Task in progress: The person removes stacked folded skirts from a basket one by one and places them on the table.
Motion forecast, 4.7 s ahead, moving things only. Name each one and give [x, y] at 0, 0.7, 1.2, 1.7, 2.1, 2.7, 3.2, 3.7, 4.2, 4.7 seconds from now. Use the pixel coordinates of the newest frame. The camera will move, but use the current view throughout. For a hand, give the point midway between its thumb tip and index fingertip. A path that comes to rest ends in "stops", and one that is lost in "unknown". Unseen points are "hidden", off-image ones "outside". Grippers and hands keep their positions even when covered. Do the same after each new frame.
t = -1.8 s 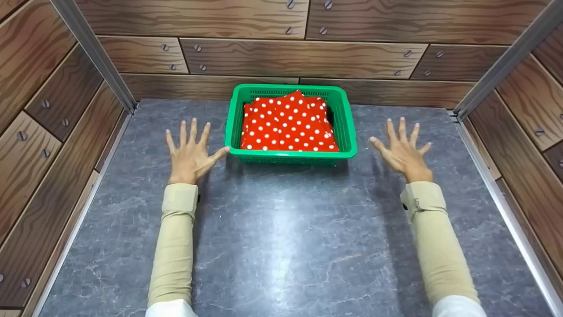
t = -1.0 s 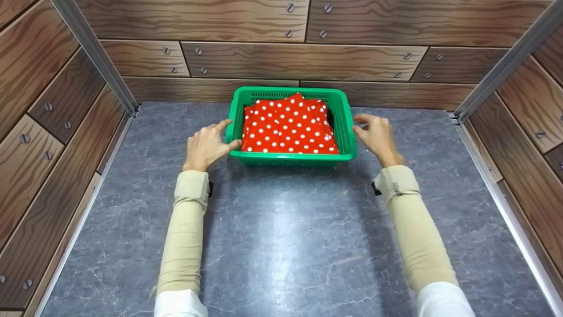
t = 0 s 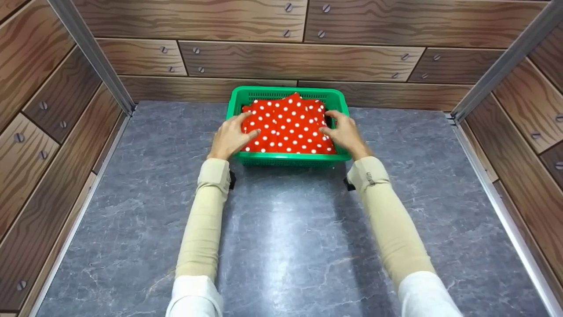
left hand: [265, 127] [271, 129] [271, 133] [269, 133] [269, 133] [274, 137] [273, 139] [272, 138] [272, 138] [270, 132]
right hand: [330, 126] [322, 133] [324, 136] [322, 135] [321, 135] [316, 137] [316, 141] [317, 141] [317, 139] [317, 133]

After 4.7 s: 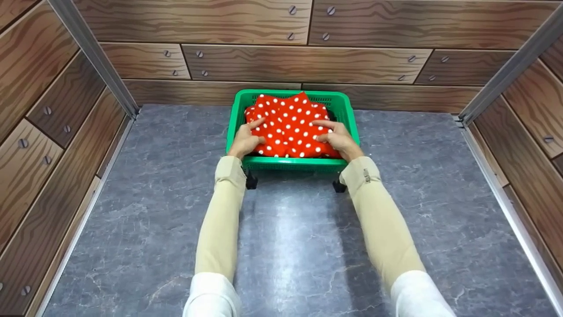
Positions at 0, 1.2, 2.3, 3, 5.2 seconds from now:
red skirt with white polka dots: [291, 127] [299, 120] [324, 127] [356, 106] [394, 145]
left hand: [273, 136] [278, 132] [301, 133] [332, 117] unknown
right hand: [322, 137] [336, 129] [358, 139] [392, 121] [408, 168]

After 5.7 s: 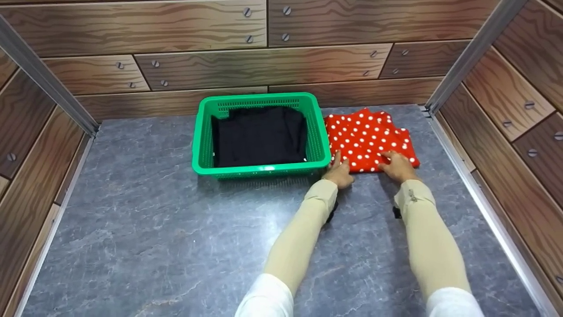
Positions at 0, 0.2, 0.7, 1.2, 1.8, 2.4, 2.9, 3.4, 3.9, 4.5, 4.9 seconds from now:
left hand: [357, 173] [369, 172] [337, 141] [288, 136] [253, 138] [242, 143] [241, 147] [240, 149] [245, 148] [248, 148] [249, 148]
right hand: [386, 163] [385, 155] [369, 134] [340, 133] [308, 133] [300, 143] [299, 145] [299, 146] [298, 146] [295, 144] [290, 142]

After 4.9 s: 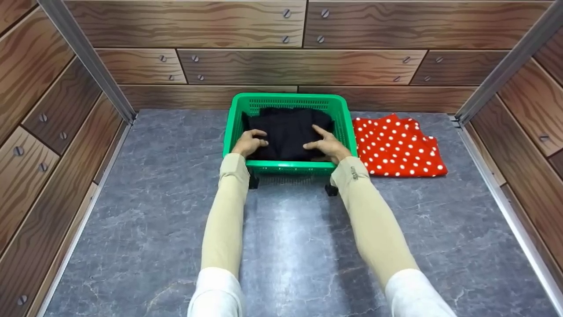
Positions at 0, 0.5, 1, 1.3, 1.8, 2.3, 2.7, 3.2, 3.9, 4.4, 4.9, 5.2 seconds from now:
plain black skirt: [288, 135] [288, 136] [288, 134] [289, 130] [290, 128] [291, 131] [295, 143] [298, 170] [296, 196] [294, 218] stops
left hand: [276, 145] [276, 144] [274, 139] [272, 135] [270, 135] [271, 139] [273, 152] [275, 181] [272, 210] [274, 224] stops
right hand: [317, 141] [313, 145] [315, 141] [317, 136] [320, 134] [326, 138] [330, 153] [334, 181] [332, 211] [329, 225] stops

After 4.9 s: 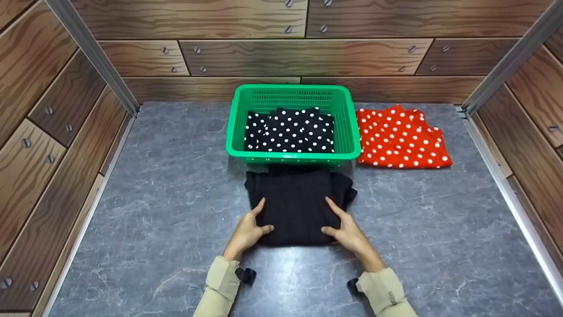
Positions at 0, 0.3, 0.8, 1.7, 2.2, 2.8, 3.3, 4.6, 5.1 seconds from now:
left hand: [277, 215] [276, 214] [259, 186] [272, 125] [272, 120] [273, 122] [274, 132] [279, 138] [280, 134]
right hand: [331, 215] [331, 215] [356, 186] [332, 129] [331, 125] [328, 127] [325, 135] [320, 141] [323, 135]

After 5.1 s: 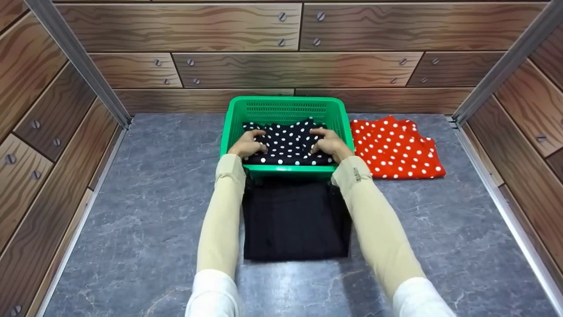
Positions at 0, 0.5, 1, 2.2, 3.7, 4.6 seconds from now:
black skirt with white polka dots: [287, 144] [291, 136] [303, 136] [349, 158] [409, 211] [403, 213]
left hand: [275, 146] [277, 139] [287, 142] [325, 165] [383, 221] [381, 224]
right hand: [318, 146] [325, 138] [339, 138] [383, 162] [443, 212] [434, 216]

